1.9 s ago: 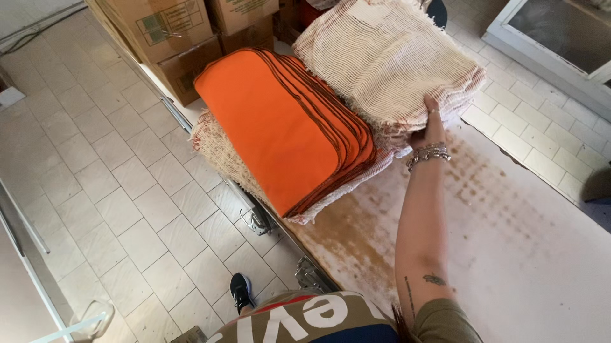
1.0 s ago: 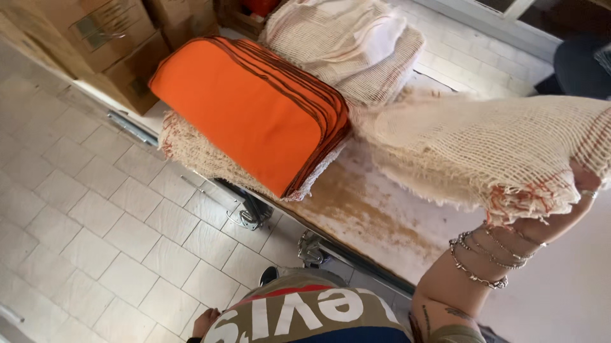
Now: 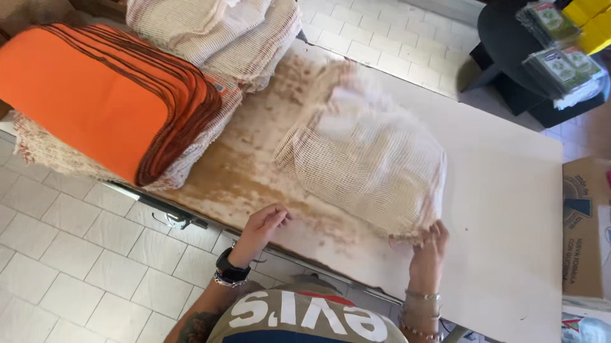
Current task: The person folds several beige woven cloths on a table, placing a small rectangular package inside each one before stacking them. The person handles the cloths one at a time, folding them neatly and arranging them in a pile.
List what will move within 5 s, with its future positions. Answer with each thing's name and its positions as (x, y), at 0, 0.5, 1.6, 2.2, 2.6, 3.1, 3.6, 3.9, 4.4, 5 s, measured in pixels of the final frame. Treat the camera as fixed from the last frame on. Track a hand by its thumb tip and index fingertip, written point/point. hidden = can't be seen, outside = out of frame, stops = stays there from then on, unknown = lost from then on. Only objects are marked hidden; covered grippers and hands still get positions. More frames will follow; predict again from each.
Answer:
stack of beige woven cloths: (368, 157) (402, 145) (510, 142) (452, 174) stops
beige woven cloth with label: hidden hidden hidden (316, 187) (311, 200) (274, 224) (303, 228) (298, 221) (303, 224) (308, 226)
left hand: (283, 214)/(290, 220) (316, 167)/(305, 154) (436, 132)/(431, 136) (251, 198)/(237, 188) (233, 211)/(231, 205) (244, 191)/(245, 197) (292, 183)/(293, 180) (283, 175)/(281, 177) (300, 185)/(304, 173) (305, 198)/(303, 183)
right hand: (416, 241)/(417, 230) (365, 235)/(366, 220) (459, 213)/(467, 215) (361, 254)/(353, 241) (377, 235)/(380, 230) (326, 225)/(318, 229) (310, 181)/(316, 175) (310, 179)/(316, 180) (309, 180)/(324, 186) (301, 185)/(308, 181)

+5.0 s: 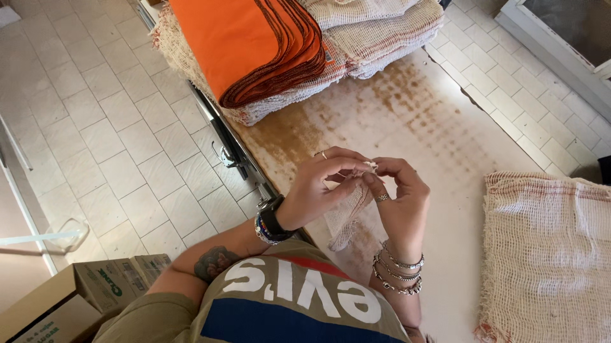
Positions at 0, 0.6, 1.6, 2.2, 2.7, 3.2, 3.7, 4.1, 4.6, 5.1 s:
beige woven cloth with label: (349, 208) (345, 213) (394, 189) (422, 160) (370, 176) (369, 186) (366, 182) (364, 184) stops
left hand: (362, 180)/(368, 165) (353, 170)/(346, 145) (335, 173)/(336, 171) (419, 102)/(411, 76) (321, 215)/(317, 203) (376, 169)/(379, 149) (385, 186)/(389, 155) (387, 184)/(392, 157) (374, 133)/(370, 133) (373, 130)/(367, 127)
right hand: (364, 169)/(372, 169) (351, 174)/(356, 172) (478, 164)/(470, 164) (531, 152)/(529, 153) (384, 242)/(382, 236) (414, 177)/(413, 181) (396, 168)/(413, 152) (416, 164)/(422, 155) (413, 150)/(412, 144) (404, 146)/(411, 146)

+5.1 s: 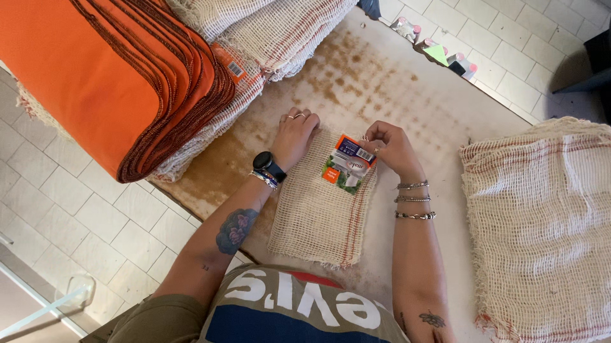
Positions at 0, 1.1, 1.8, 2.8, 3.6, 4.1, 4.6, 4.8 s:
beige woven cloth with label: (323, 198) (326, 191) (340, 146) (302, 233) (310, 213) (305, 217) (317, 207) (319, 194)
left hand: (321, 131)/(313, 130) (320, 125)/(310, 126) (314, 86)/(325, 72) (310, 221)/(315, 220) (315, 196)/(309, 151) (259, 252)/(265, 250) (289, 185)/(290, 188) (302, 162)/(289, 141)
right hand: (360, 145)/(368, 142) (371, 149)/(382, 149) (411, 129)/(414, 112) (362, 204)/(369, 192) (362, 156)/(366, 147) (344, 279)/(333, 264) (364, 208)/(365, 203) (373, 184)/(382, 174)

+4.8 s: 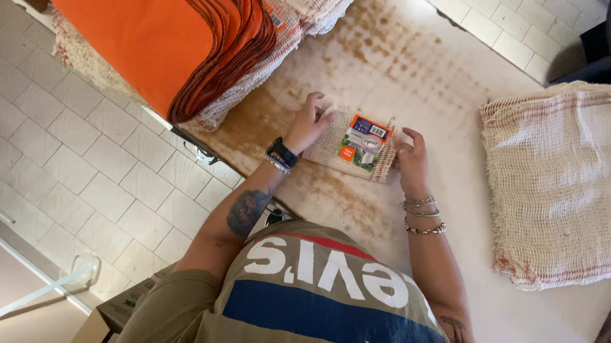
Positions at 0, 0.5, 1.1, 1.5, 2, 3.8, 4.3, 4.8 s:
beige woven cloth with label: (351, 143) (354, 141) (333, 134) (367, 115) (413, 51) stops
beige woven cloth with label: hidden hidden hidden hidden hidden (457, 125) (368, 186) (374, 188)
left hand: (334, 114)/(321, 96) (327, 129)/(334, 112) (315, 159)/(322, 140) (361, 145)/(370, 116) (452, 136)/(463, 122) (369, 10)/outside (306, 254)/(316, 255) (324, 165)/(318, 156)
right hand: (399, 138)/(406, 131) (391, 148)/(403, 127) (351, 192)/(350, 174) (368, 244)/(361, 230) (430, 324)/(431, 312) outside (459, 258)/(443, 250) (438, 172)/(438, 166)

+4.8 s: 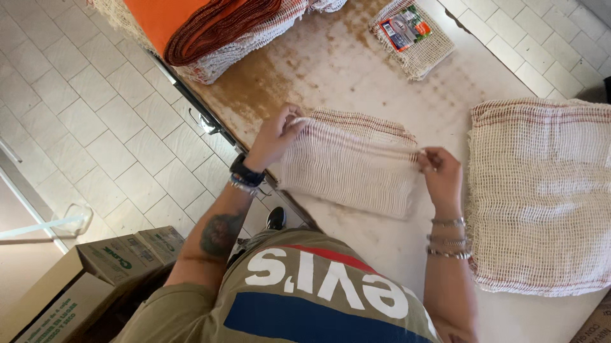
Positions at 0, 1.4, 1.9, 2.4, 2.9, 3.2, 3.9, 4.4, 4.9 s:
beige woven cloth with label: (351, 162) (355, 152) (355, 153) (356, 146) (356, 155) (359, 164) (370, 180) (380, 183) (376, 180)
left hand: (305, 128)/(301, 120) (365, 131)/(362, 121) (371, 114)/(368, 112) (352, 141)/(359, 112) (299, 123)/(298, 122) (308, 156)/(308, 159) (351, 153)/(346, 137) (356, 145)/(364, 135) (366, 141)/(361, 128)
right hand: (418, 158)/(420, 154) (409, 132)/(412, 129) (416, 129)/(421, 122) (367, 162)/(387, 136) (322, 212)/(318, 199) (356, 225)/(349, 206) (408, 192)/(415, 191) (401, 210)/(408, 192) (375, 226)/(389, 205)

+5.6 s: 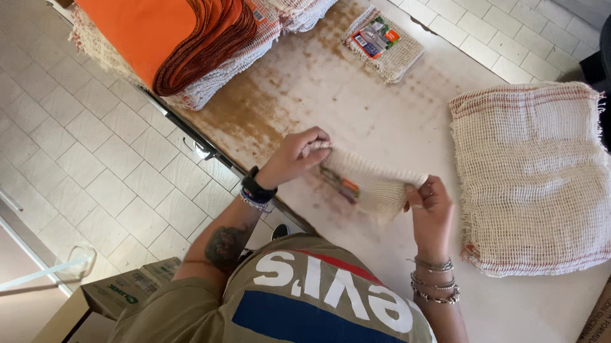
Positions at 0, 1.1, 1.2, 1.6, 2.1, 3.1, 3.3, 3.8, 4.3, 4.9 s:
beige woven cloth with label: (370, 184) (399, 41) (404, 18) (394, 34) (390, 39) stops
beige woven cloth with red stripes: hidden hidden hidden hidden hidden (431, 206) (407, 201) (366, 105) (340, 120) (357, 178)
left hand: (329, 151)/(329, 144) (357, 42)/(372, 14) (364, 18)/outside (366, 18)/outside (341, 101)/(355, 94) (374, 222)/(380, 217) (368, 212)/(367, 200) (346, 8)/(349, 8) (270, 157)/(273, 160) (296, 157)/(309, 149)
right hand: (409, 188)/(414, 180) (414, 83)/(430, 67) (415, 64)/(437, 40) (399, 75)/(418, 57) (472, 199)/(473, 197) (374, 243)/(393, 223) (406, 233)/(417, 216) (442, 77)/(450, 93) (412, 187)/(415, 182) (413, 167)/(418, 162)

